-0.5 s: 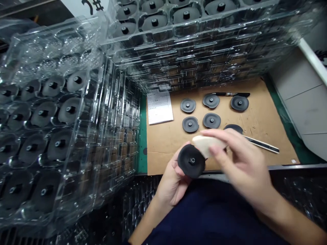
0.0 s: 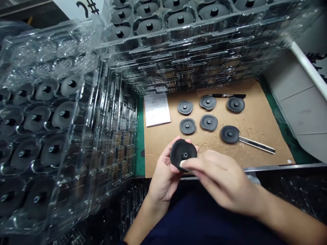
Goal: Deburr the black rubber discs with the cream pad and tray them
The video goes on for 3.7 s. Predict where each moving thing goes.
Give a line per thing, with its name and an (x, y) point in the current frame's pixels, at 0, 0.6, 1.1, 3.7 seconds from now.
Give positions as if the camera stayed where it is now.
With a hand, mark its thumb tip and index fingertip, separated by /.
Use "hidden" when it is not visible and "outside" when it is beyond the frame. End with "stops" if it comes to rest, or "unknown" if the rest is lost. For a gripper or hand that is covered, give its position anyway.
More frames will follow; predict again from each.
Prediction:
cream pad: (184, 165) (191, 155) (195, 151) hidden
left hand: (186, 164)/(182, 139) (171, 166)/(183, 141) (188, 165)/(176, 139) outside
right hand: (197, 170)/(182, 163) (196, 160)/(191, 158) (206, 159)/(199, 147) unknown

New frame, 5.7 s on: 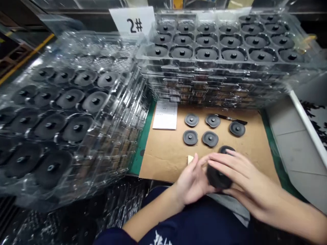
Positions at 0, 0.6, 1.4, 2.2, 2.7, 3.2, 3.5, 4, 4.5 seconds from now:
black rubber disc: (219, 175) (191, 163) (154, 163) (185, 169) (225, 182) (218, 172) (214, 167) (198, 160) (198, 168)
cream pad: (191, 160) hidden hidden hidden hidden hidden hidden hidden (203, 165)
left hand: (197, 155)/(215, 156) (182, 155)/(193, 150) (152, 165)/(160, 155) (187, 179)/(186, 156) (211, 183)/(208, 165) (212, 176)/(212, 163) (196, 170)/(201, 158) (192, 167)/(190, 151) (190, 176)/(192, 154)
right hand: (225, 189)/(213, 164) (188, 180)/(191, 154) (179, 174)/(174, 170) (192, 177)/(181, 167) (218, 173)/(201, 167) (220, 170)/(205, 164) (210, 166)/(203, 162) (198, 175)/(186, 166) (209, 176)/(198, 166)

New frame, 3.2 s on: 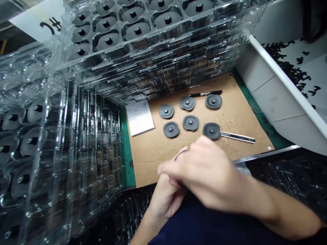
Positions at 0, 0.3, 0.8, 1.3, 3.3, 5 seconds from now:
black rubber disc: (180, 171) (177, 167) (167, 160) (166, 171) (168, 172) hidden
cream pad: hidden hidden hidden (171, 163) (173, 149) (168, 155)
left hand: (182, 172)/(187, 153) (166, 172)/(176, 152) (167, 168)/(166, 149) (159, 182)/(164, 153) (158, 184)/(170, 155) unknown
right hand: (181, 167)/(166, 166) (193, 153)/(186, 152) (165, 178)/(153, 173) (180, 172)/(167, 167) (180, 150)/(170, 150) (181, 164)/(167, 160)

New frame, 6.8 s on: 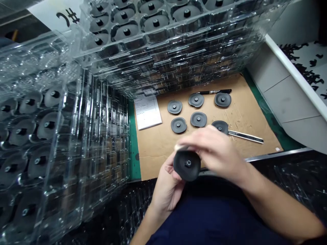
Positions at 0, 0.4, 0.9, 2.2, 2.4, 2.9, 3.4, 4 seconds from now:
black rubber disc: (188, 164) (178, 159) hidden (166, 183) (166, 185) (164, 179) (176, 166) (199, 179)
cream pad: (180, 147) (197, 144) (150, 161) (161, 170) (145, 177) (181, 153) (187, 154) (187, 154)
left hand: (183, 171)/(184, 148) (170, 167)/(175, 144) unknown
right hand: (194, 150)/(178, 151) (199, 147)/(193, 140) (177, 175)/(161, 167) (177, 172)/(163, 167) (176, 171)/(162, 165) (182, 150)/(177, 147) (205, 162)/(195, 162) (212, 186)/(201, 172)

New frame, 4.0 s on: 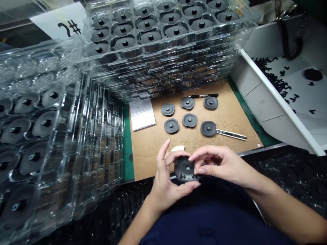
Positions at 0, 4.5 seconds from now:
black rubber disc: (313, 74) (217, 105)
right hand: (198, 173)/(189, 162) (231, 103)/(224, 112)

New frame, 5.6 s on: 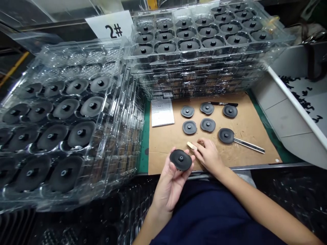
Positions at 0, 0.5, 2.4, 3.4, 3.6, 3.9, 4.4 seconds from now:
black rubber disc: (180, 159) (191, 156) (209, 162) (194, 157) (197, 155) (197, 154) (196, 160)
cream pad: (192, 146) (212, 154) (207, 139) (207, 149) (198, 147) (215, 159) (192, 146)
left hand: (172, 160)/(175, 149) (189, 161)/(186, 147) (208, 163)/(200, 143) (196, 161)/(188, 143) (197, 164)/(190, 144) (197, 167)/(189, 142) (198, 161)/(192, 143)
right hand: (194, 151)/(191, 143) (210, 155)/(207, 150) (219, 145)/(206, 141) (210, 154)/(200, 148) (211, 153)/(202, 147) (219, 154)/(210, 149) (204, 159)/(191, 152)

